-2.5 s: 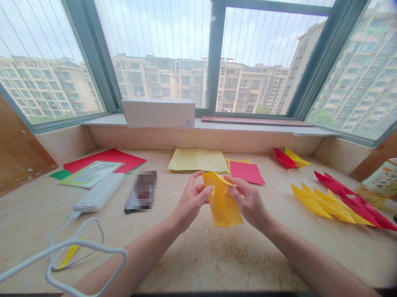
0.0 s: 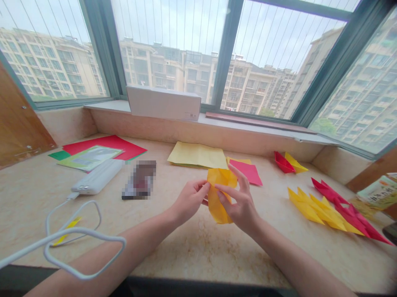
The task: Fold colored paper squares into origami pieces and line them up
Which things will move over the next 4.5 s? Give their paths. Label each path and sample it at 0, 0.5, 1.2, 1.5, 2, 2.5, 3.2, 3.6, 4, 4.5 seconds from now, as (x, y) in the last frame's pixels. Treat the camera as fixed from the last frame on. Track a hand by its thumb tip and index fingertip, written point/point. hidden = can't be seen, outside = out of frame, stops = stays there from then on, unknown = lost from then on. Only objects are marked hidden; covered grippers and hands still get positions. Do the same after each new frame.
yellow origami paper: (220, 195) (220, 188) (215, 187) (217, 189) (214, 193) (215, 194) (217, 194) (220, 197) (216, 199) (215, 197)
left hand: (216, 183)/(222, 188) (220, 187)/(221, 179) (213, 182)/(212, 173) (213, 185)/(212, 173) (209, 184)/(211, 172) (213, 183)/(212, 170) (216, 182)/(212, 173) (222, 194)/(219, 186) (221, 192)/(218, 188) (215, 189)/(216, 184)
right hand: (221, 192)/(214, 188) (223, 193)/(211, 186) (226, 183)/(228, 166) (227, 183)/(224, 174) (224, 184)/(223, 178) (226, 183)/(224, 177) (224, 186)/(224, 171) (222, 188)/(221, 175) (224, 185)/(219, 177) (227, 192)/(218, 186)

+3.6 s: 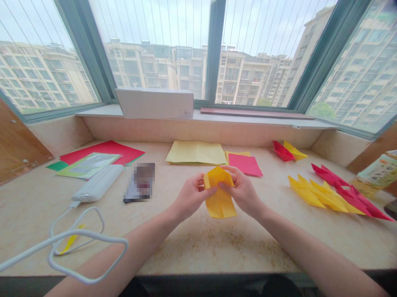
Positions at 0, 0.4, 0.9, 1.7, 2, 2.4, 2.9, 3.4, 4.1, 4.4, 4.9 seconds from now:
yellow origami paper: (219, 193) (215, 195) (214, 194) (222, 196) (223, 196) (223, 206) (215, 186) (214, 187) (220, 194) (221, 199) (219, 195)
left hand: (221, 189)/(218, 182) (219, 187)/(217, 184) (214, 186)/(214, 180) (214, 181)/(222, 187) (220, 186)/(222, 190) (225, 201)/(223, 205) (213, 177)/(215, 178) (214, 181)/(216, 183) (221, 195)/(220, 197) (223, 195)/(220, 203) (219, 188)/(216, 192)
right hand: (220, 183)/(219, 170) (222, 180)/(217, 173) (226, 187)/(217, 182) (233, 187)/(227, 192) (231, 183)/(227, 186) (220, 188)/(218, 178) (236, 187)/(223, 179) (232, 186)/(223, 180) (226, 179)/(226, 178) (224, 181)/(225, 179) (224, 188)/(220, 170)

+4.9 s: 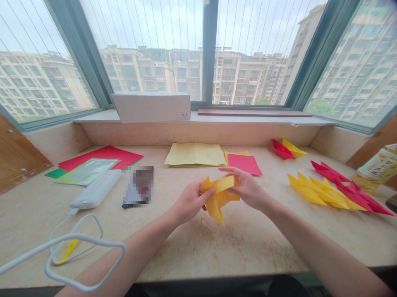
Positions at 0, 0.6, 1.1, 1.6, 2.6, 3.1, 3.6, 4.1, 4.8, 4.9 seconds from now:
left hand: (218, 189)/(215, 193) (219, 199)/(217, 204) (218, 195)/(219, 202) (215, 193)/(223, 197) (215, 184)/(218, 182) (220, 191)/(218, 180) (216, 185)/(220, 181) (209, 178)/(217, 184) (216, 189)/(213, 188) (221, 194)/(217, 193)
right hand: (222, 189)/(219, 170) (217, 193)/(216, 184) (220, 191)/(216, 190) (223, 192)/(209, 187) (221, 196)/(207, 189) (225, 189)/(214, 184) (222, 190)/(211, 185) (219, 191)/(214, 180) (224, 185)/(220, 177) (223, 188)/(220, 181)

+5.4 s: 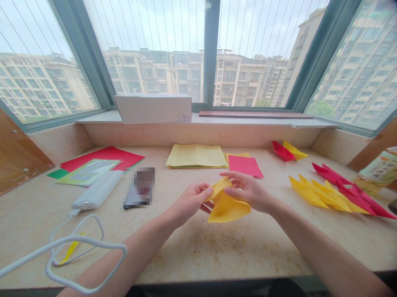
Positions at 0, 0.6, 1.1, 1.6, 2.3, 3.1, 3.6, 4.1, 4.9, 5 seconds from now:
yellow origami paper: (226, 203) (228, 204) (225, 195) (226, 197) (225, 198) (219, 198) (217, 181) (215, 181) stops
left hand: (218, 189)/(216, 197) (221, 194)/(221, 200) (221, 192)/(221, 191) (221, 194)/(223, 190) (219, 191)/(219, 193) (212, 182)/(212, 183) (217, 190)/(212, 167) (216, 185)/(211, 173) (218, 188)/(208, 172) (217, 187)/(204, 168)
right hand: (225, 190)/(219, 176) (225, 187)/(231, 187) (222, 187)/(221, 179) (224, 189)/(221, 191) (228, 188)/(224, 190) (224, 189)/(220, 185) (225, 181)/(229, 174) (226, 181)/(229, 161) (222, 186)/(221, 172) (223, 185)/(221, 172)

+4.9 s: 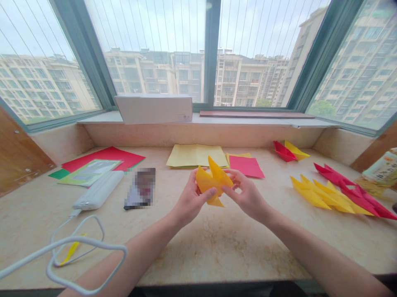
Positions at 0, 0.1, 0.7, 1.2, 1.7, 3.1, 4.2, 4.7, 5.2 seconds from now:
yellow origami paper: (213, 181) (213, 182) (211, 177) (208, 182) (207, 183) (211, 181) (202, 180) (205, 182) (208, 182)
left hand: (218, 189)/(209, 173) (218, 188)/(205, 169) (213, 182)/(210, 181) (210, 178)/(211, 185) (207, 177)/(211, 179) (210, 179)/(210, 184) stops
right hand: (223, 187)/(221, 173) (224, 185)/(222, 173) (226, 183)/(225, 174) (224, 187)/(219, 179) (223, 189)/(221, 188) (224, 191)/(219, 193) (215, 204)/(205, 192) (221, 193)/(215, 185) (224, 192)/(219, 191)

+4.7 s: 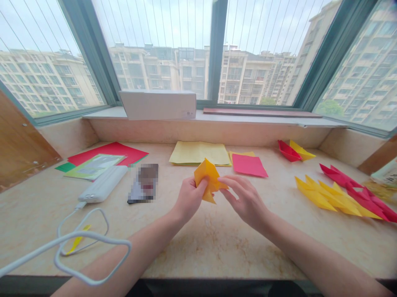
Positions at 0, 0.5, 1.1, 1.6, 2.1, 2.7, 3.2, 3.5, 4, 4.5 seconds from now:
right hand: (224, 191)/(218, 182) (227, 190)/(222, 189) (226, 194)/(214, 191) (224, 194)/(214, 187) (222, 199)/(206, 186) (223, 191)/(216, 187) (217, 194)/(223, 185) (218, 188)/(217, 197) (221, 187)/(214, 199) (218, 190)/(214, 195)

